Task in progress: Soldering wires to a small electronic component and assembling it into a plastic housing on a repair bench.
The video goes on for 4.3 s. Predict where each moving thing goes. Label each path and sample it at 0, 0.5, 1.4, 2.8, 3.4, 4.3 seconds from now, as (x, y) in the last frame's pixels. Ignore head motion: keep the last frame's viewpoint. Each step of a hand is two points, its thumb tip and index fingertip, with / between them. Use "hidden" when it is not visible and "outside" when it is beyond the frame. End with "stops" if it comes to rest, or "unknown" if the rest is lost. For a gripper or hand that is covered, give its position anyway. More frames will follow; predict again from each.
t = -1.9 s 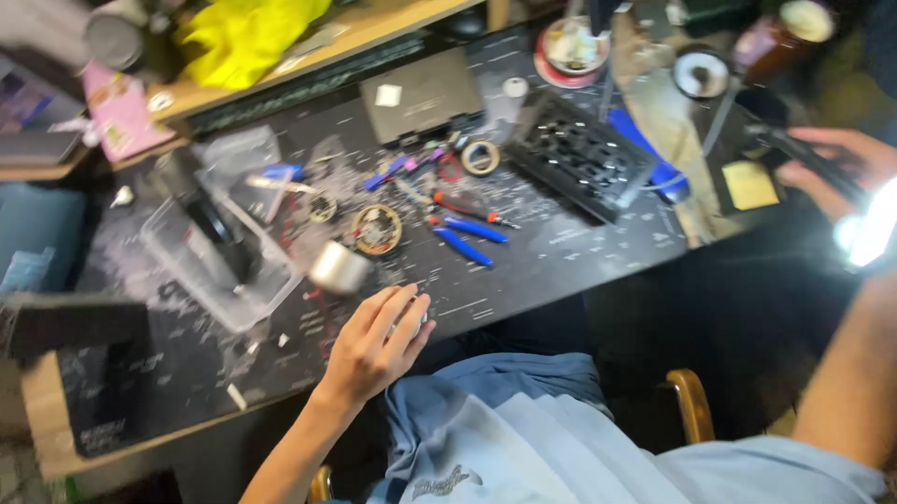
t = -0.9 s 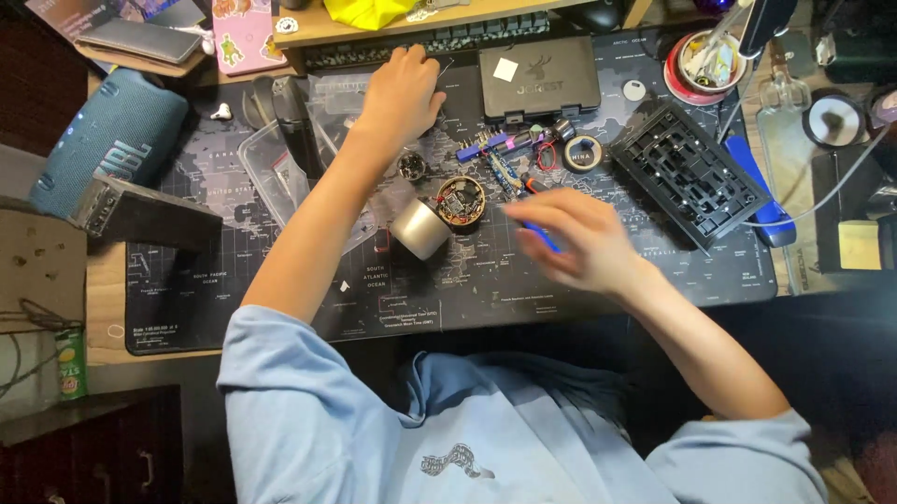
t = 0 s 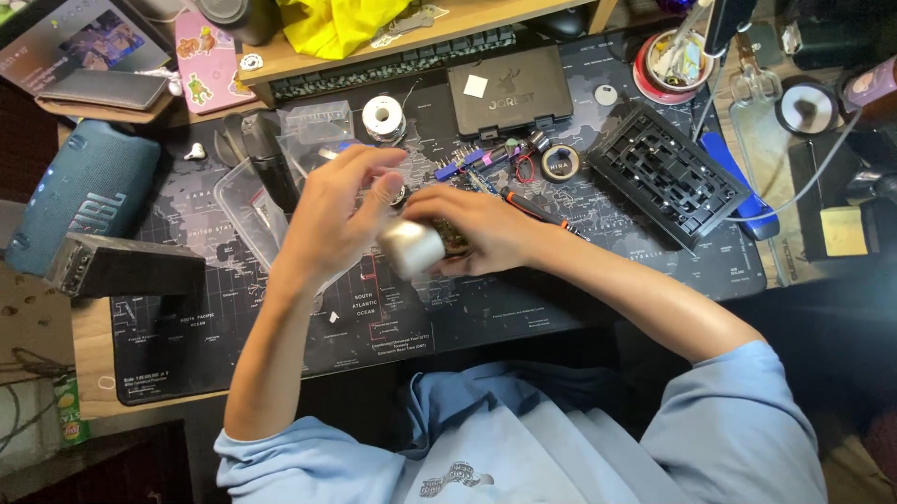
silver cylindrical speaker housing: (412, 248) (425, 214) (443, 218) (436, 222) stops
gold round cap with circuit board: (448, 238) (467, 211) (481, 182) (466, 203) (459, 202) (472, 193)
left hand: (399, 176)/(405, 155) (460, 242)/(431, 155) (444, 209)/(436, 204) (450, 209)/(445, 208) (442, 208)/(439, 210) (424, 196)/(426, 202)
right hand: (433, 268)/(405, 216) (445, 236)/(427, 181) (480, 219)/(468, 153) (469, 236)/(443, 183) (467, 226)/(446, 173) (480, 218)/(455, 163)

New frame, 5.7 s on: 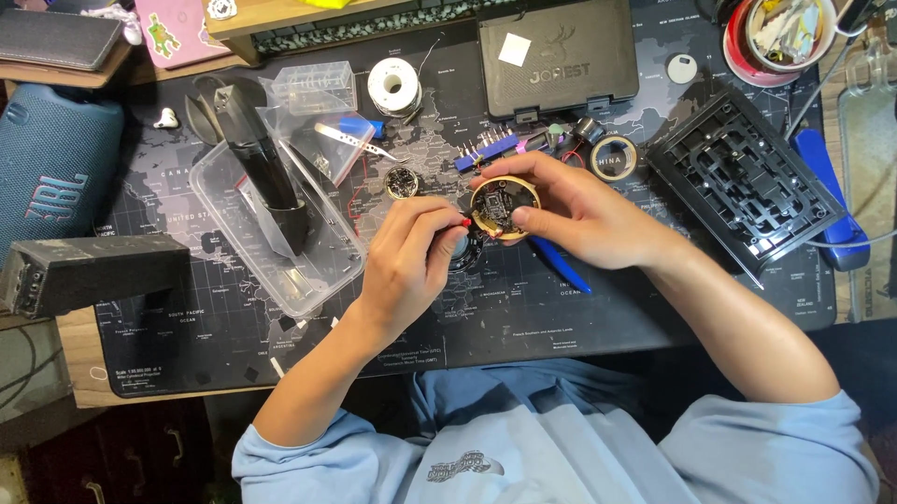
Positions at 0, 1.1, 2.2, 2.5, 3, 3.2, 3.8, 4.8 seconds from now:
silver cylindrical speaker housing: (460, 248) (462, 244) (446, 233) (445, 237) (448, 244) (446, 243) (450, 247) hidden
gold round cap with circuit board: (505, 209) (518, 233) (506, 216) (503, 216) (503, 218) (503, 219) (492, 234) (487, 237)
left hand: (460, 221)/(462, 220) (480, 233)/(483, 218) (449, 213)/(439, 203) (460, 219)/(454, 202) (463, 221)/(463, 221) (464, 223)/(462, 222) (465, 223)/(462, 220) (457, 217)/(472, 211)
right hand: (514, 216)/(482, 172) (496, 220)/(494, 219) (513, 247)/(498, 174) (516, 254)/(493, 175) (520, 256)/(490, 181) (521, 257)/(487, 183) (507, 267)/(471, 196) (494, 279)/(472, 197)

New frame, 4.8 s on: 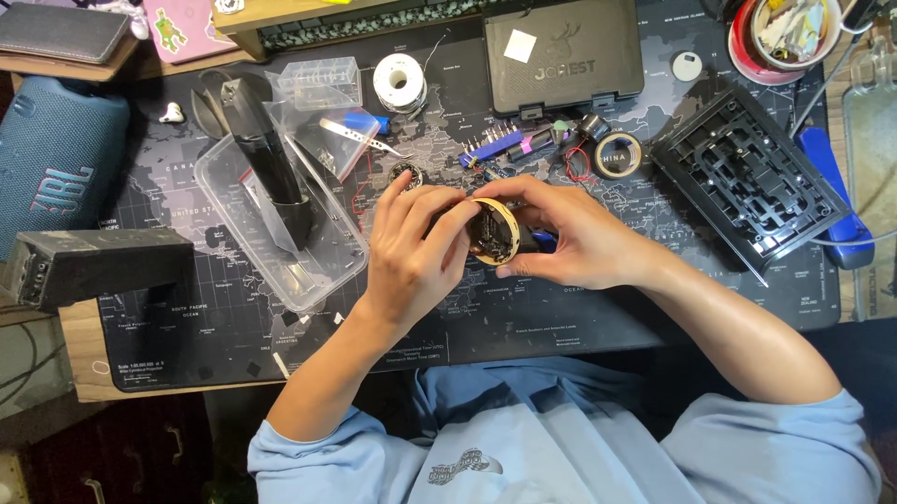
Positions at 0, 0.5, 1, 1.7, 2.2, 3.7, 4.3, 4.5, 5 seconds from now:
gold round cap with circuit board: (492, 231) (489, 230) (489, 217) (489, 225) (490, 228) (466, 258) (465, 250) stops
blue-handled flush cutters: (544, 241) (544, 241) (544, 241) (561, 245) (559, 245) (548, 232) (518, 234) (521, 228) (515, 220)
left hand: (462, 211)/(477, 204) (461, 213)/(473, 203) (507, 254)/(479, 179) (503, 268)/(483, 184) (501, 274)/(479, 198) (473, 289)/(445, 237) (458, 281)/(437, 235) (452, 281)/(442, 227) (454, 272)/(446, 225)
right hand: (499, 273)/(477, 190) (497, 272)/(475, 190) (513, 259)/(494, 170) (556, 259)/(567, 228) (545, 256)/(544, 220) (543, 241)/(537, 203) (515, 246)/(541, 238) (510, 240)/(540, 235) (505, 234)/(535, 232)

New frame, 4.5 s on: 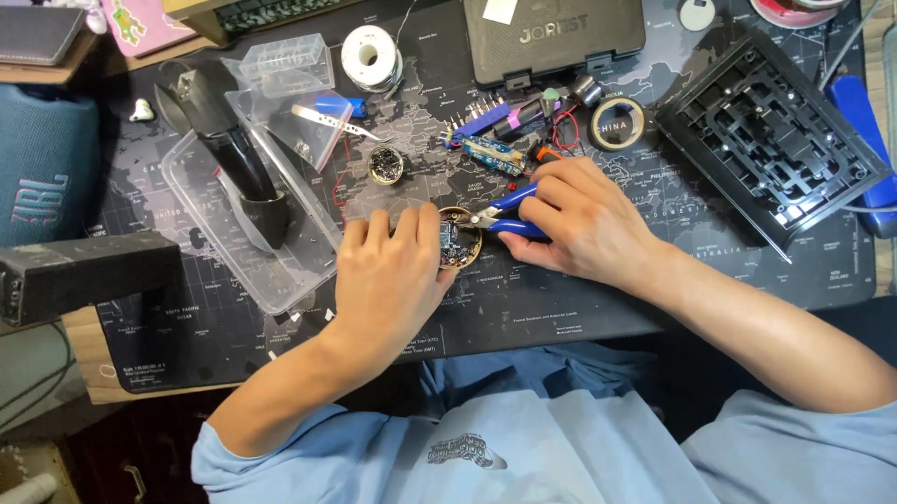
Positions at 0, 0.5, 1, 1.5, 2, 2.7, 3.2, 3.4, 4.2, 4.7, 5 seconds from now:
left hand: (442, 272)/(424, 217) (444, 262)/(429, 215) (445, 260)/(431, 216) (452, 267)/(431, 216) (461, 266)/(433, 217) (460, 272)/(435, 220) (463, 272)/(436, 220) (463, 274)/(437, 221) (464, 272)/(436, 222) (463, 272)/(434, 222) (456, 274)/(433, 221)

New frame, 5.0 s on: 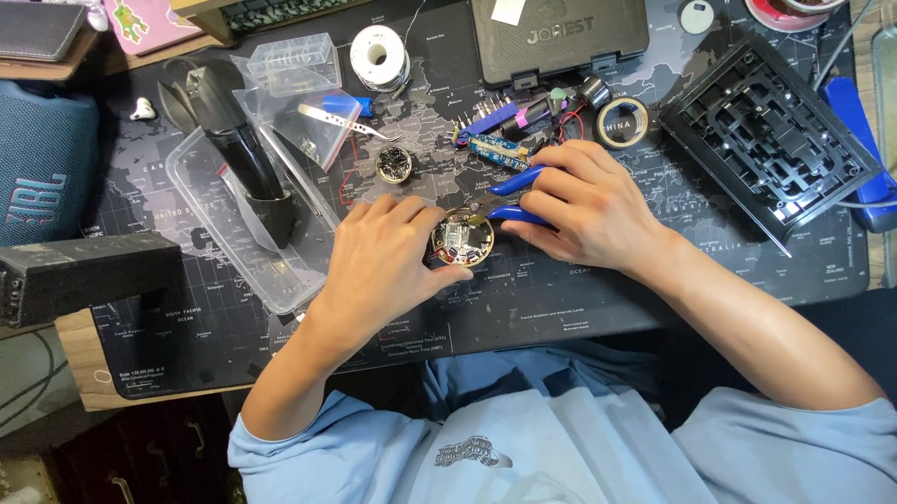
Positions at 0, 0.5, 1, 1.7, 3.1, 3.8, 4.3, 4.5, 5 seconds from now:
silver cylindrical speaker housing: hidden hidden hidden hidden (444, 243) (442, 260) (436, 227) stops
gold round cap with circuit board: (462, 238) (463, 239) (462, 239) (462, 239) (495, 252) (479, 249) (483, 203) (494, 189) (486, 197)
blue-handled flush cutters: (509, 197) (512, 197) (521, 190) (526, 186) (534, 234) stops
left hand: (463, 272)/(441, 219) (463, 273)/(440, 218) (462, 273)/(440, 218) (463, 273)/(439, 217) (498, 259)/(435, 110) (480, 317)/(459, 188) (462, 277)/(441, 182) (479, 272)/(447, 177) (462, 234)/(449, 190)
right hand: (501, 217)/(527, 206) (504, 215)/(528, 204) (512, 206)/(536, 197) (518, 201)/(541, 194) (556, 217)/(570, 168) (482, 287)/(490, 222) (485, 245)/(475, 173) (489, 237)/(476, 149) (487, 249)/(472, 156)

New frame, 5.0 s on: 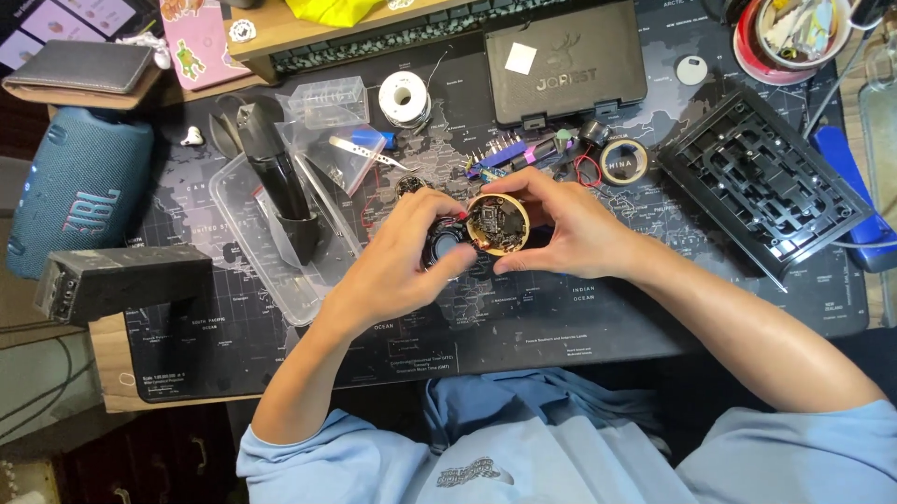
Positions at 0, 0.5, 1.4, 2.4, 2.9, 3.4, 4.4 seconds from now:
gold round cap with circuit board: (498, 224) (495, 236) (491, 244) (491, 248) stops
left hand: (474, 257)/(463, 216) (453, 223)/(460, 223) (462, 222)/(463, 222) (468, 224)/(465, 224) stops
right hand: (497, 271)/(486, 187) (493, 284)/(483, 199) (494, 298)/(486, 209) (493, 301)/(491, 215) (492, 298)/(493, 216) (494, 297)/(497, 217) (491, 299)/(486, 220)

